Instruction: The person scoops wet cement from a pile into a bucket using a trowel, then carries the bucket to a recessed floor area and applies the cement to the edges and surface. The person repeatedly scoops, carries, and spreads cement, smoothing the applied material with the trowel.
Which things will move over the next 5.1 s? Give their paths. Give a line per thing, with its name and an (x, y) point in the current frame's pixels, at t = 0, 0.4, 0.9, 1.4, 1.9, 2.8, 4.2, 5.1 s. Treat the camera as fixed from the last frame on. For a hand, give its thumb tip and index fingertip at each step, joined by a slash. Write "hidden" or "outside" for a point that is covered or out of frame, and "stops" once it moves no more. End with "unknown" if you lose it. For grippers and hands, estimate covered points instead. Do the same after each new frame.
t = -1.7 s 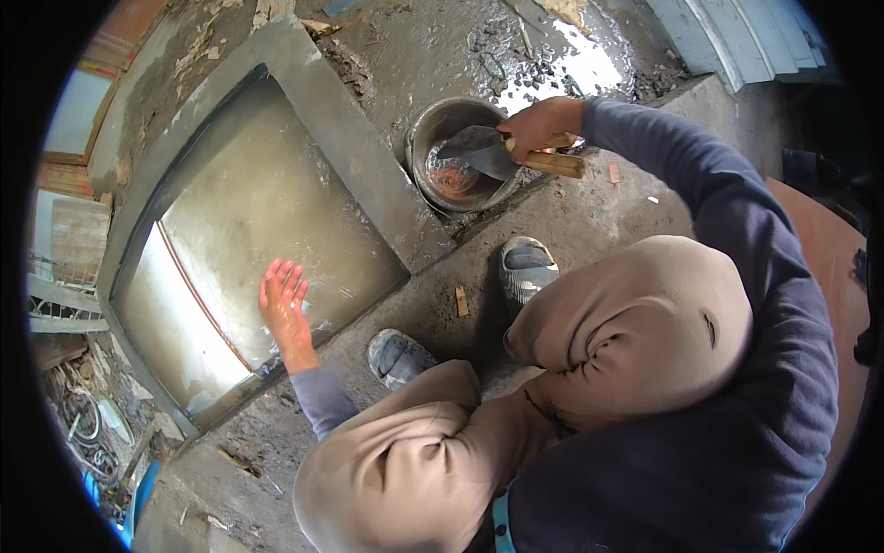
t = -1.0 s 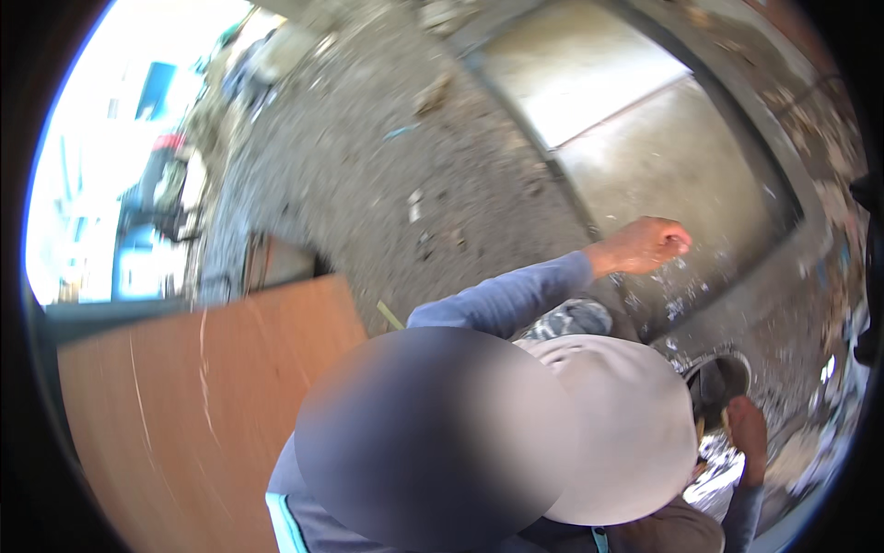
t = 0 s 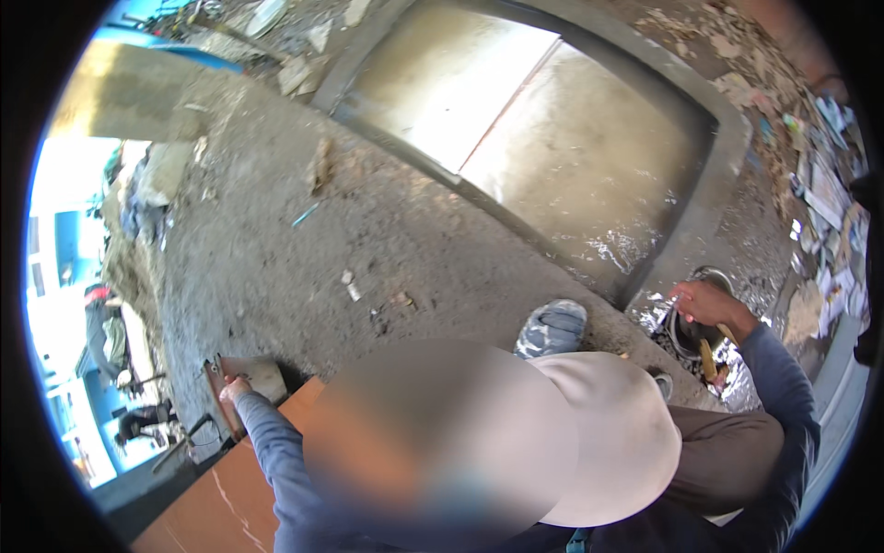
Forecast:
grey bucket with reddish stains: (232, 391) (275, 219) (765, 269) (694, 198) (796, 258) (813, 253) (792, 252) (786, 261)
grey bucket with wire handle: (260, 384) (310, 258) (597, 294) (587, 259) (343, 253) (418, 299) stops
left hand: (212, 361)/(221, 355) (248, 302)/(253, 294) (470, 189)/(491, 180) (448, 207)/(467, 203) (266, 297)/(282, 286) (601, 146)/(601, 148) (695, 181)/(703, 186) (607, 224)/(612, 230)
right hand: (679, 305)/(676, 299) (676, 262)/(679, 229) (654, 340)/(642, 266) unknown

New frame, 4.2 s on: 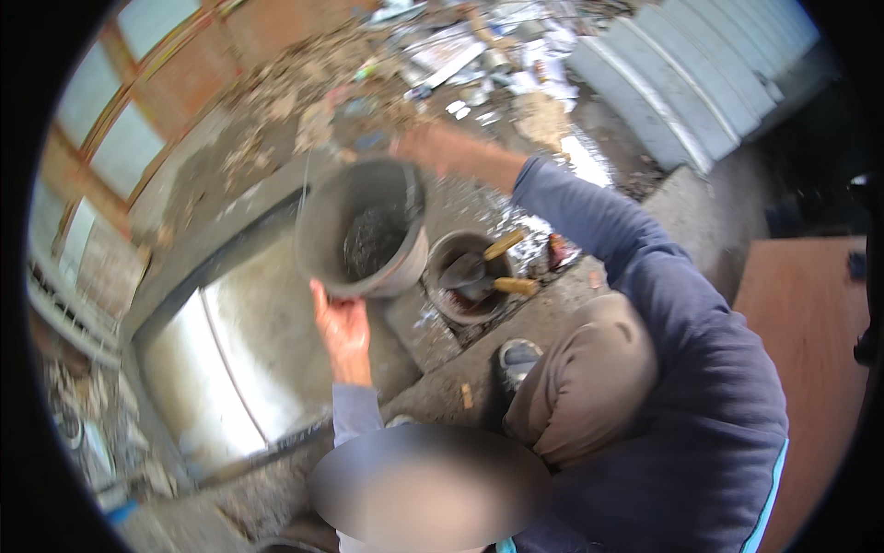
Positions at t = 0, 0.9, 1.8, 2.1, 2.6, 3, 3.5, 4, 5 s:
grey bucket with reddish stains: (363, 229) (428, 179) (452, 172) (470, 164) (457, 156) (457, 178) (448, 102) (387, 133) (453, 139)
grey bucket with wire handle: (297, 536) (297, 536) (297, 536) (297, 536) outside (254, 542) (324, 245) (363, 227) (291, 306)
left hand: (309, 283)/(322, 267) (333, 369)/(341, 366) (342, 416)/(348, 415) (334, 439)/(342, 433) outside outside (305, 270)/(301, 267) (334, 206)/(312, 227) (271, 347)/(281, 335)
right hand: (389, 134)/(400, 153) (455, 146)/(458, 150) (488, 144)/(496, 143) (503, 137)/(511, 138) (494, 147)/(498, 145) (485, 157)/(486, 146) (500, 75)/(509, 73) (418, 121)/(422, 109) (497, 109)/(503, 107)

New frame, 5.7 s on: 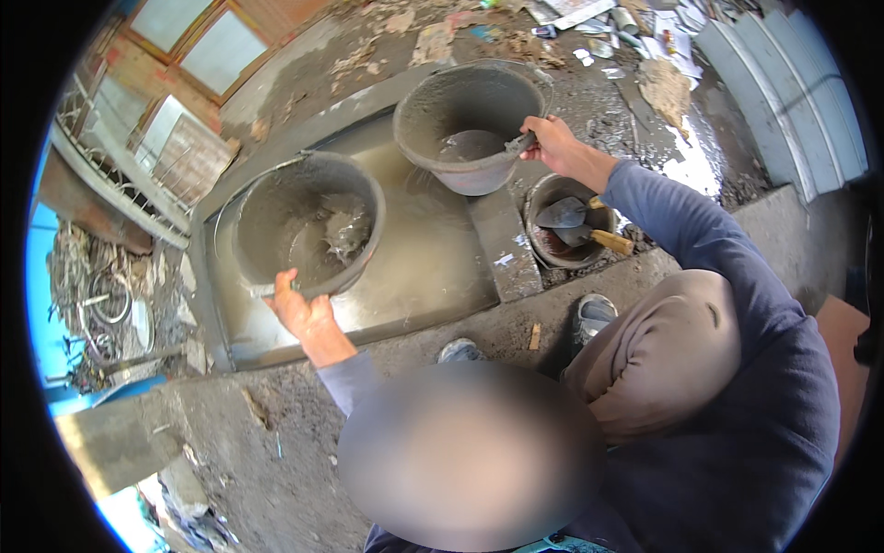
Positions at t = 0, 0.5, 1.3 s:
grey bucket with reddish stains: (470, 127) (461, 157) (487, 159)
grey bucket with wire handle: (309, 228) (327, 119) (436, 81)
left hand: (289, 271)/(272, 271) (319, 174)/(260, 145) (437, 148)/(436, 92)
right hand: (522, 124)/(526, 124) (507, 158)/(512, 150) (514, 153)/(517, 150)

